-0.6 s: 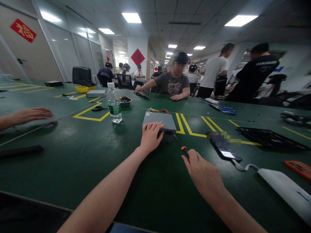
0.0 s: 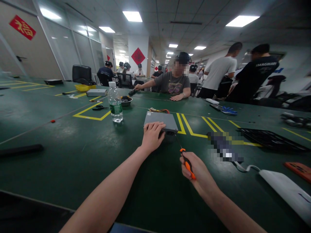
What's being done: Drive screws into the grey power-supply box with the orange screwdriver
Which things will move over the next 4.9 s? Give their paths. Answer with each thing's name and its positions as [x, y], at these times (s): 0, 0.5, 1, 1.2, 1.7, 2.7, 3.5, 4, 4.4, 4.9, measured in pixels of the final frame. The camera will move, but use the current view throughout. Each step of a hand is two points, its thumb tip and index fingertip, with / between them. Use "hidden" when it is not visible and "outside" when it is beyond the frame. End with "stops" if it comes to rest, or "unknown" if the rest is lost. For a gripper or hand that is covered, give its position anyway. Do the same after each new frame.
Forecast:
orange and black screwdriver: [185, 157] [183, 157] [184, 157] [183, 157] [184, 157] [176, 158] [175, 156] [169, 153] [170, 155] [166, 156]
left hand: [165, 135]/[168, 129] [166, 134]/[169, 129] [166, 134]/[169, 129] [166, 134]/[168, 129] [166, 134]/[168, 129] [166, 135]/[168, 129] [169, 139]/[170, 138] [168, 138]/[170, 137] [166, 136]/[169, 127] [165, 135]/[169, 130]
right hand: [183, 154]/[185, 160] [183, 152]/[183, 158] [183, 153]/[184, 158] [184, 152]/[183, 156] [184, 154]/[183, 157] [175, 152]/[173, 158] [173, 156]/[177, 153] [173, 177]/[162, 166] [168, 177]/[167, 166] [167, 182]/[162, 167]

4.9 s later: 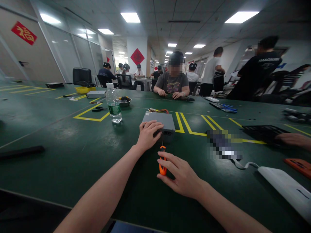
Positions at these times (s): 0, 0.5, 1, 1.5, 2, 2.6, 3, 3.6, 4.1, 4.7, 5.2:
right hand: [164, 179]/[158, 165] [159, 178]/[159, 170] [162, 176]/[160, 167] [164, 174]/[160, 163] [163, 173]/[158, 162] [162, 173]/[161, 162] [160, 175]/[155, 161] [161, 175]/[157, 161] [161, 176]/[157, 162] [164, 169]/[164, 161] [165, 163]/[167, 161]

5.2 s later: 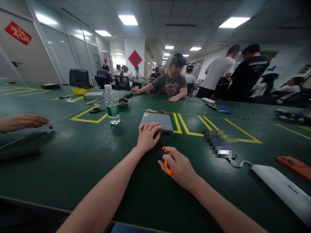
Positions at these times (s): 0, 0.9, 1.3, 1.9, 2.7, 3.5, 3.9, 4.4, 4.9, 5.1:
orange and black screwdriver: [166, 154] [179, 154] [179, 154] [178, 151] [178, 156] [174, 155] [174, 154] [176, 153] stops
right hand: [164, 164]/[165, 161] [179, 161]/[179, 159] [179, 160]/[178, 159] [179, 161]/[176, 158] [185, 166]/[177, 163] [180, 164]/[174, 157] [178, 167]/[171, 164] [177, 166]/[173, 165] [174, 171]/[170, 162] [178, 168]/[176, 159]

